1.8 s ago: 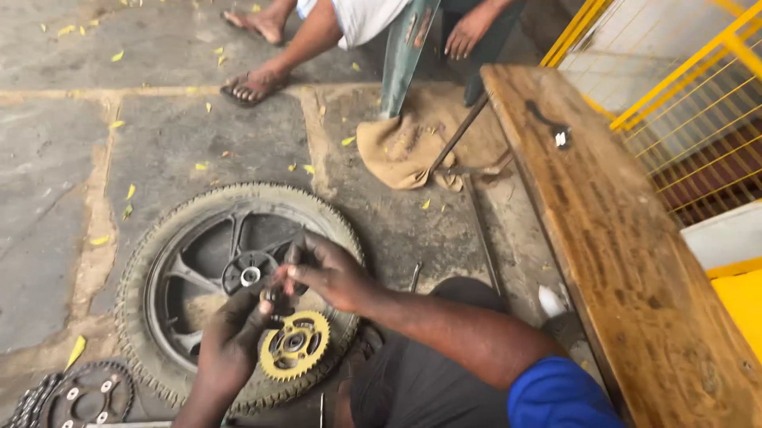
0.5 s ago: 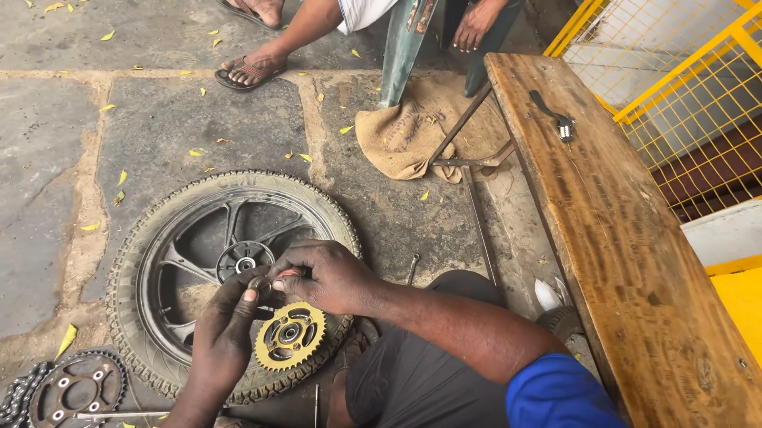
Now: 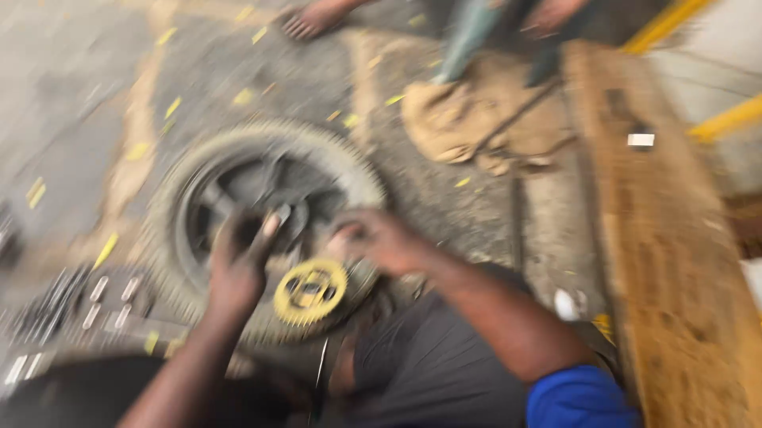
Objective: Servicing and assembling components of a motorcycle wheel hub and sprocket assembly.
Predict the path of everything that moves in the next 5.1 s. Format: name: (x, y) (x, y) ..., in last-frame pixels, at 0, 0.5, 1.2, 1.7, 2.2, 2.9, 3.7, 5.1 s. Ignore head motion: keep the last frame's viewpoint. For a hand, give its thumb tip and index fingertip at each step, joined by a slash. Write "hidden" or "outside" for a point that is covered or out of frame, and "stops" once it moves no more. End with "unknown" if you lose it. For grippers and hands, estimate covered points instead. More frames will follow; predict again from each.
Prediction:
small metal spacer bush: (282, 215) (299, 216) (314, 228) (315, 231) (318, 233) (314, 226) (315, 229) (317, 237)
left hand: (274, 225)/(275, 216) (294, 218)/(300, 218) (310, 226)/(316, 223) (311, 228)/(317, 231) (315, 235)/(316, 232) (318, 239)/(310, 227) (321, 245)/(310, 235) (321, 249)/(313, 239)
right hand: (337, 250)/(332, 240) (358, 203)/(352, 203) (321, 246)/(325, 229) (328, 231)/(330, 226) (328, 235)/(333, 228) (327, 229)/(328, 220) (325, 233)/(331, 218) (333, 241)/(330, 227)

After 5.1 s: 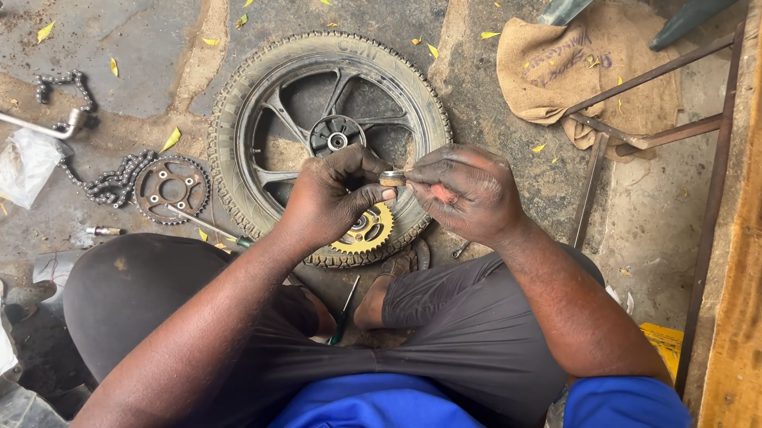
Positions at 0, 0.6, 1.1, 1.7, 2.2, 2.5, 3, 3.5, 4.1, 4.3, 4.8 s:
small metal spacer bush: (392, 178) (397, 188) (391, 173) (390, 161) (387, 160) (375, 156) (388, 165) (367, 168) (367, 168) (361, 169) (360, 171)
left hand: (392, 193)/(385, 179) (395, 202)/(393, 185) (388, 180)/(391, 170) (382, 163)/(392, 159) (379, 161)/(390, 163) (359, 144)/(383, 161) (374, 155)/(392, 177) (364, 163)/(375, 179) (353, 167)/(369, 178) (363, 177)/(376, 180) (355, 177)/(370, 177)
right hand: (409, 188)/(412, 172) (415, 185)/(426, 179) (418, 178)/(418, 180) (398, 175)/(403, 167) (403, 171)/(415, 167) (412, 163)/(420, 161) (398, 177)/(403, 165) (384, 189)/(394, 156) (380, 189)/(386, 171) stops

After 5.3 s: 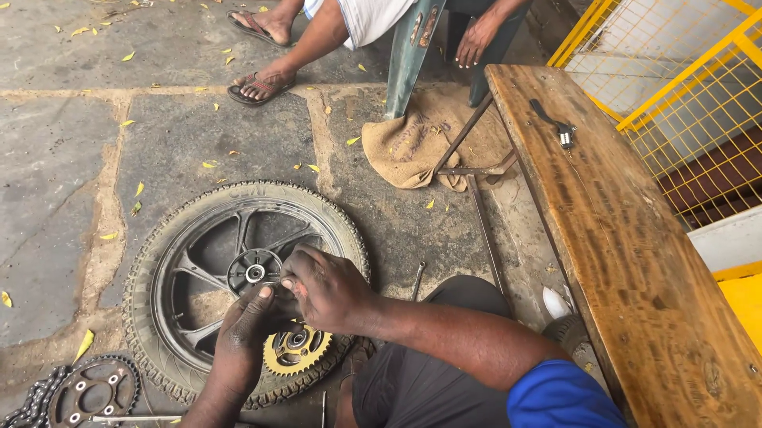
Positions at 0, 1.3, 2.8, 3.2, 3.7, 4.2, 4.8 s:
small metal spacer bush: (273, 289) (278, 295) (303, 300) (291, 286) (277, 269) (276, 261) (281, 270)
left hand: (265, 291)/(288, 291) (268, 295)/(294, 311) (299, 306)/(314, 300) (289, 299)/(288, 296) (283, 283)/(274, 257) (286, 270)/(279, 254) (267, 258)/(291, 281)
right hand: (293, 283)/(292, 274) (286, 289)/(291, 286) (302, 267)/(304, 269) (306, 259)/(306, 262) (345, 223)/(347, 218) (360, 185)/(356, 190) (303, 282)/(302, 261)

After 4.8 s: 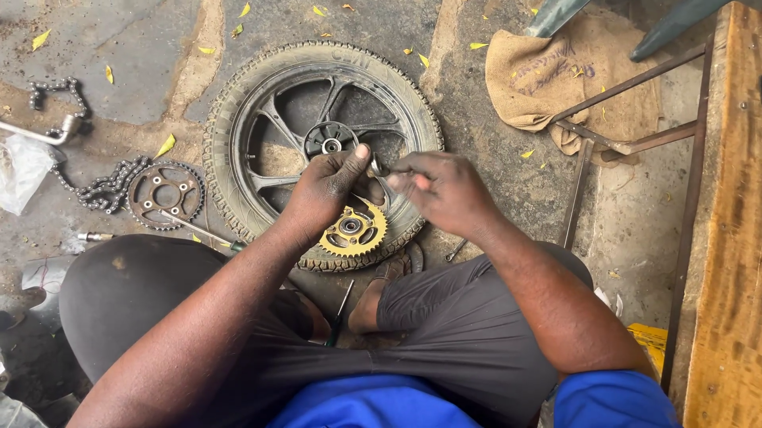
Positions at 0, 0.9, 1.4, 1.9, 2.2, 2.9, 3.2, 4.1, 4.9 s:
small metal spacer bush: (373, 166) (384, 176) (384, 170) (383, 173) (382, 173) (386, 177) (384, 176) (385, 166) (383, 169)
left hand: (366, 148)/(376, 183) (374, 156)/(385, 188) (390, 185)/(386, 169) (389, 190)/(386, 160) (392, 193)/(389, 159) (399, 198)/(384, 168) (395, 195)/(382, 162) (388, 181)/(388, 157) (384, 174)/(384, 175)
right hand: (389, 189)/(395, 166) (401, 171)/(409, 174) (465, 121)/(461, 121) (400, 179)/(408, 170) (403, 180)/(406, 176) (403, 176)/(401, 181) (399, 175)/(400, 180) (435, 144)/(428, 142) (406, 170)/(412, 173)

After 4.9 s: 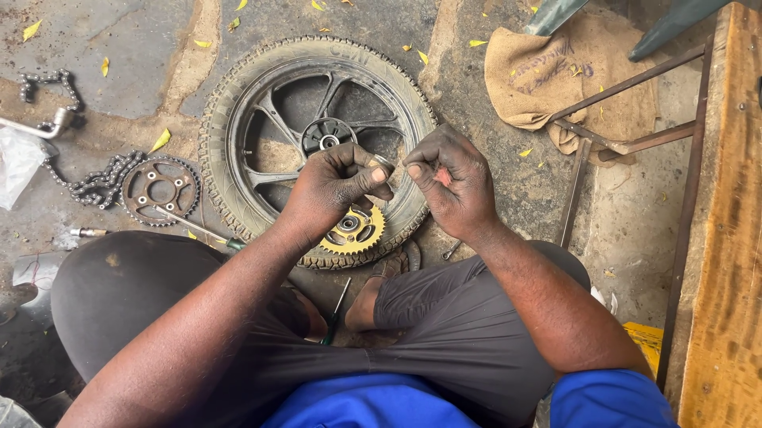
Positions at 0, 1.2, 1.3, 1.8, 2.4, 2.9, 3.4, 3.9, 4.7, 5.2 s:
small metal spacer bush: (381, 166) (385, 174) (384, 174) (384, 176) (381, 178) (382, 175) (341, 130) (377, 148) (393, 141) (435, 118)
left hand: (382, 171)/(382, 173) (394, 195)/(381, 165) (393, 193)/(379, 163) (394, 195)/(375, 167) (395, 192)/(374, 170) (393, 196)/(381, 167) (350, 134)/(334, 129) (365, 149)/(367, 135) (409, 138)/(410, 143) (4, 295)/outside
right hand: (404, 167)/(410, 170) (406, 174)/(406, 163) (391, 187)/(394, 177) (407, 163)/(410, 174) (390, 184)/(392, 168) (431, 132)/(435, 140) (419, 142)/(429, 139) (392, 176)/(393, 164) (402, 162)/(400, 136) (440, 114)/(431, 116)

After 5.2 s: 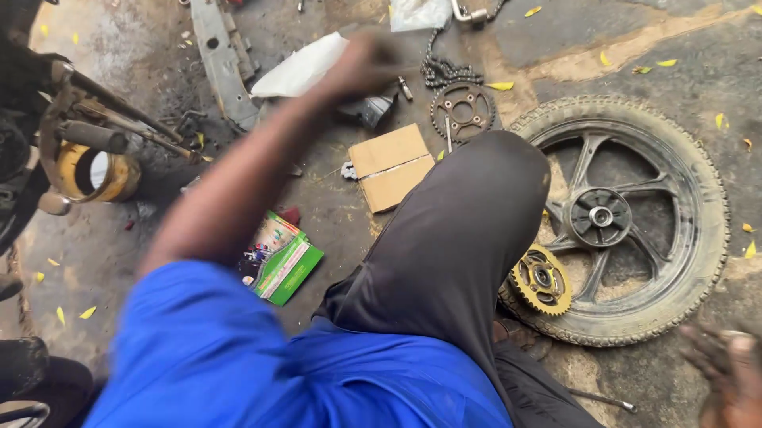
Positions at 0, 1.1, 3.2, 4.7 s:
small metal spacer bush: (732, 338) (642, 351) hidden hidden
spark plug: (405, 88) hidden hidden (588, 245)
dark red rag: (289, 216) hidden (559, 21) (670, 222)
left hand: (389, 86)/(387, 74) (423, 85)/(423, 81) (502, 12)/outside (694, 221)/(678, 219)
right hand: (748, 344)/(725, 331) (631, 349)/(634, 342) unknown

